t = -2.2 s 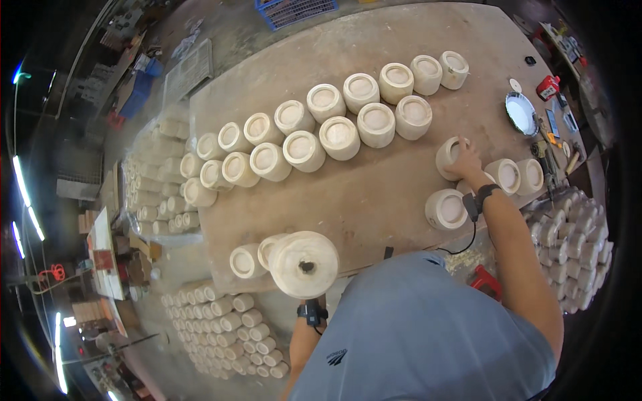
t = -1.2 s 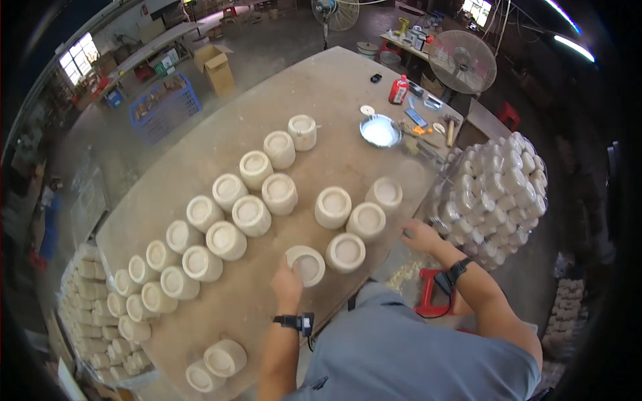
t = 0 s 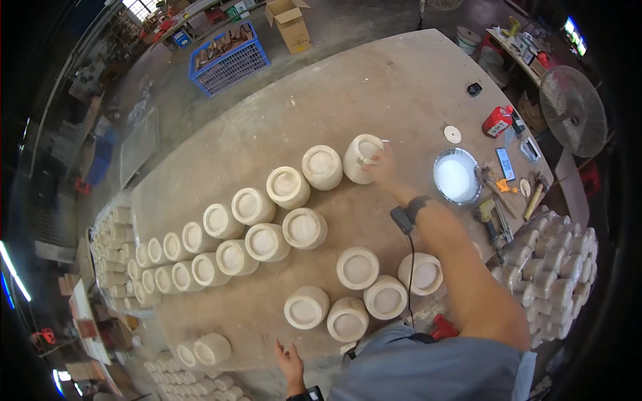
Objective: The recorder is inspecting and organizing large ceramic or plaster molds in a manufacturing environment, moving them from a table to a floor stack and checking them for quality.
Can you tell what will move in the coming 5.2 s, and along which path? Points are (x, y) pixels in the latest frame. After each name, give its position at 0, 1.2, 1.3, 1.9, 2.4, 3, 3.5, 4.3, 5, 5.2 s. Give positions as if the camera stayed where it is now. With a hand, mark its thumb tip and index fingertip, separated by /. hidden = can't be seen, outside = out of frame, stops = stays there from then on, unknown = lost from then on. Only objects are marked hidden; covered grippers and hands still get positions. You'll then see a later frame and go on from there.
cream cylindrical pot: (307, 307) (307, 307) (307, 307) (307, 307) (305, 304) (303, 304) (305, 304) (308, 319) (307, 320) (309, 333)
cream cylindrical pot: (363, 158) (310, 348) (317, 341) (400, 223) (401, 238) stops
left hand: (292, 344)/(275, 339) (312, 359)/(309, 326) (317, 356)/(313, 325) (335, 326)/(315, 307) (336, 318)/(327, 303) (331, 321)/(325, 308) (332, 317)/(327, 306) (339, 322)/(330, 317) (337, 325)/(331, 319) (337, 331)/(330, 324)
right hand: (363, 169)/(372, 161) (338, 336)/(350, 322) (341, 327)/(356, 315) (397, 237)/(409, 227) (387, 285)/(373, 251) (387, 286)/(364, 267) (388, 283)/(372, 267) (394, 279)/(377, 252) (389, 273)/(377, 259) (391, 261)/(377, 249)

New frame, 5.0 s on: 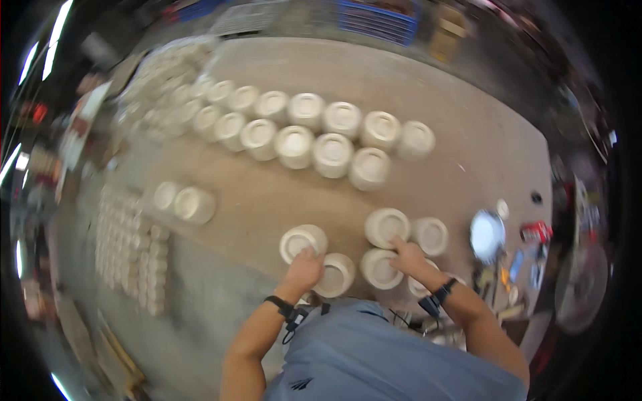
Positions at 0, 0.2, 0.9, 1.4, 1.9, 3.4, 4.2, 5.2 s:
cream cylindrical pot: (303, 244) (293, 256) (230, 349) (218, 386) outside outside outside outside
cream cylindrical pot: (387, 228) (389, 230) hidden hidden (134, 334) outside outside outside
cream cylindrical pot: (334, 275) (331, 278) (247, 338) (211, 368) (201, 396) outside outside outside
cream cylindrical pot: (381, 268) (387, 267) hidden hidden (149, 330) (143, 398) outside outside
left hand: (322, 267)/(321, 259) (316, 273)/(315, 262) (241, 340)/(238, 336) (215, 375)/(214, 373) outside outside outside outside
right hand: (393, 261)/(394, 243) (398, 255)/(398, 236) (333, 229)/(325, 208) (195, 270)/(188, 257) (146, 327)/(139, 322) (141, 395)/(140, 395) outside outside

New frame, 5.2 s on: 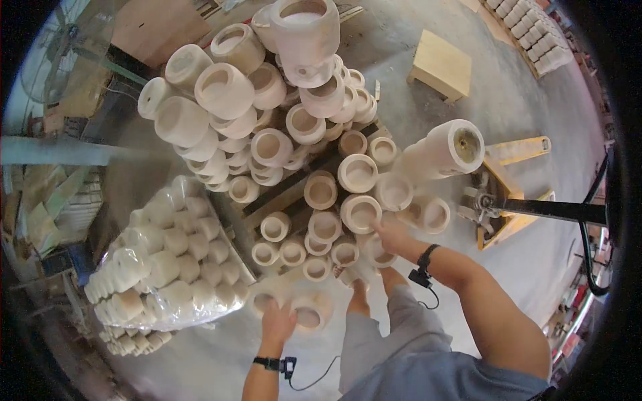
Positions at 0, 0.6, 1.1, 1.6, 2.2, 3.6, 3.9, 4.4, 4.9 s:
cream cylindrical pot: (268, 298) (310, 198) (318, 194) (318, 194) hidden hidden hidden hidden hidden
cream cylindrical pot: (310, 312) (322, 242) (324, 240) (324, 236) hidden hidden hidden hidden hidden
left hand: (296, 313)/(289, 300) (320, 230)/(318, 226) (321, 233)/(321, 227) (323, 267)/(322, 249) (320, 278)/(325, 258) (429, 357)/(429, 351) (424, 383)/(425, 377) (433, 392)/(435, 387) outside
right hand: (386, 238)/(375, 224) (383, 252)/(379, 225) (390, 255)/(388, 232) (427, 258)/(430, 257) (425, 334)/(424, 334) (298, 367)/(296, 364) outside/(331, 396) outside outside

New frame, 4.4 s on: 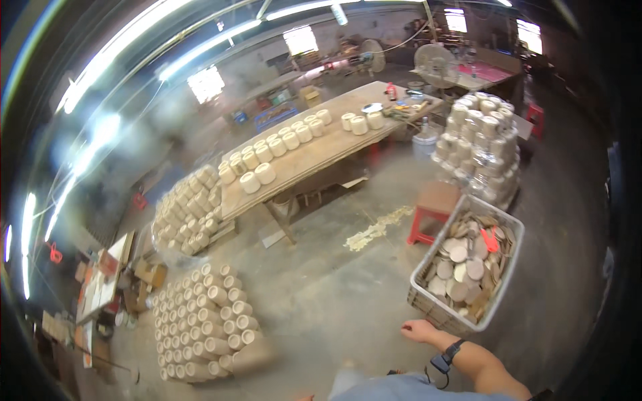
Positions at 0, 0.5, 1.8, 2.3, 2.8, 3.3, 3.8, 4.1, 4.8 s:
cream cylindrical pot with brown knot: (316, 127) (316, 127) (316, 127) (318, 133) (321, 136) (311, 134) (306, 117) (300, 115) (296, 125)
cream cylindrical pot: (304, 133) (304, 133) (304, 133) (302, 140) (307, 144) (308, 137) (294, 129) (291, 129) (297, 135)
left hand: (318, 392)/(316, 393) (310, 325)/(309, 323) (305, 201)/(306, 206) (302, 192)/(300, 196) (308, 193)/(306, 197) (294, 154)/(302, 160) (283, 140)/(295, 137) (286, 138)/(292, 136) (293, 145)/(298, 145)
right hand: (402, 333)/(403, 329) (395, 285)/(399, 284) (346, 162)/(349, 163) (308, 145)/(312, 141) (315, 146)/(318, 146) (315, 132)/(314, 138) (308, 114)/(305, 123) (303, 112)/(300, 122) (300, 123)/(299, 130)

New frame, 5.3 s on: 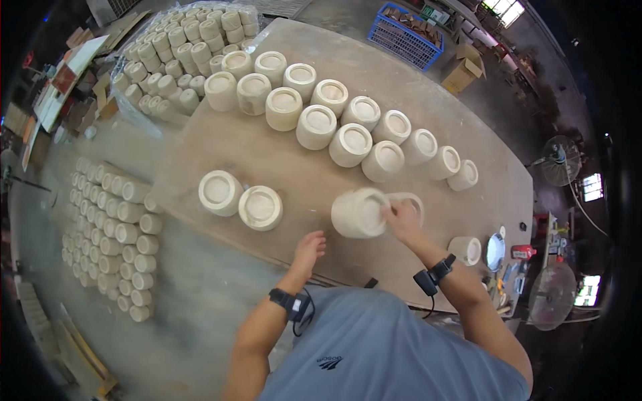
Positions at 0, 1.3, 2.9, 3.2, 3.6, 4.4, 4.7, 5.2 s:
cream cylindrical pot with brown knot: (404, 212) (328, 213) (318, 195) (321, 197) (325, 205) (338, 224) stops
cream cylindrical pot: (359, 213) (298, 234) stops
cream cylindrical pot with small holes: (383, 161) (381, 162) (401, 196) (401, 197) (397, 211) (382, 225) (387, 223) (383, 228)
left hand: (320, 238)/(325, 235) (238, 212)/(231, 197) (307, 188)/(305, 185) (303, 195)/(303, 188) (315, 210)/(310, 190) (339, 249)/(352, 212) (333, 239)/(332, 205) (284, 226)/(277, 212)
right hand: (386, 209)/(385, 209) (373, 178)/(392, 157) (413, 207)/(382, 197) (415, 207)/(384, 199) (406, 211)/(399, 212) (371, 250)/(389, 216) (362, 238)/(376, 217) (352, 234)/(361, 225)

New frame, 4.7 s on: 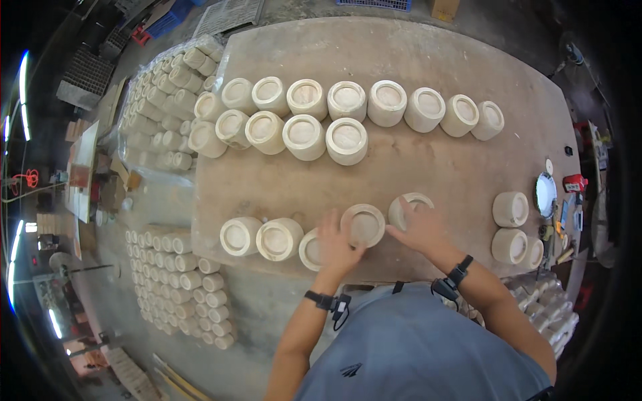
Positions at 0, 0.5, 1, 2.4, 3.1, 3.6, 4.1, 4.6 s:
cream cylindrical pot with brown knot: (363, 226) (366, 229) (368, 223) (243, 315) (205, 326) (207, 320) (209, 309) (205, 311)
cream cylindrical pot: (315, 250) (326, 245) (329, 272) (264, 369) (217, 362) (202, 341) (201, 330) (200, 330)
cream cylindrical pot with small holes: (411, 213) (413, 215) (413, 208) (244, 288) (199, 302) (208, 298) (210, 287) (206, 290)
cream cylindrical pot: (279, 240) (280, 237) (283, 276) (254, 390) (202, 372) (185, 342) (184, 327) (182, 327)
left hand: (362, 242)/(350, 211) (314, 241)/(303, 230) (314, 272)/(304, 264) (263, 375)/(262, 374) (216, 365)/(215, 364) (202, 340)/(201, 340) (200, 329)/(200, 328) (202, 330)/(198, 326)
right hand: (391, 233)/(404, 204) (383, 228)/(391, 214) (384, 218)/(393, 208) (244, 301)/(245, 292) (207, 317)/(208, 311) (214, 313)/(214, 306) (216, 301)/(216, 297) (212, 303)/(210, 298)

